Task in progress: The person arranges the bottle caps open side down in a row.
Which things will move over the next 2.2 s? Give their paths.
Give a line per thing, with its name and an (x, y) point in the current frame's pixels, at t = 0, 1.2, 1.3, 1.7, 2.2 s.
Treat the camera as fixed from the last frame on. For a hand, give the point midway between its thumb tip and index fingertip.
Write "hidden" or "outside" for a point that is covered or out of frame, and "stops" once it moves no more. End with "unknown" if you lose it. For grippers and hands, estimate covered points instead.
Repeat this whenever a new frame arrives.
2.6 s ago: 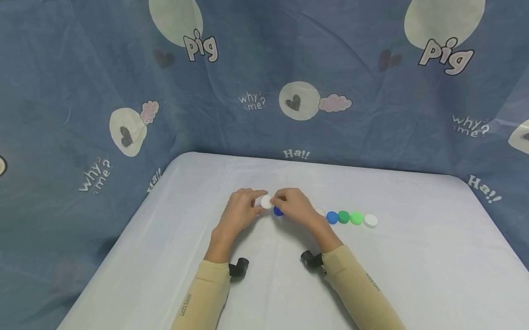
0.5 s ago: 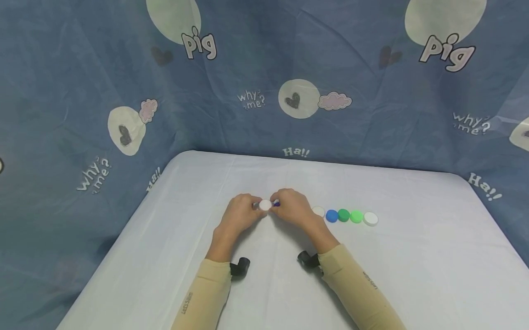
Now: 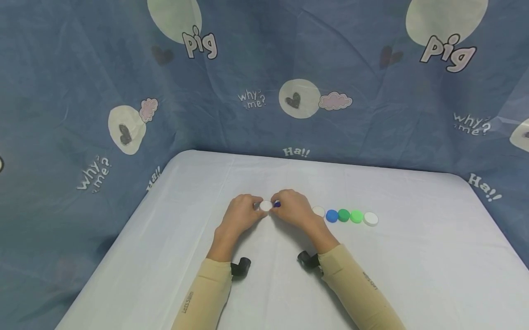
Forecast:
left hand: (256, 206) (257, 202) (257, 202) (257, 196) (259, 192)
right hand: (263, 205) (271, 203) (273, 204) (279, 199) (289, 194)

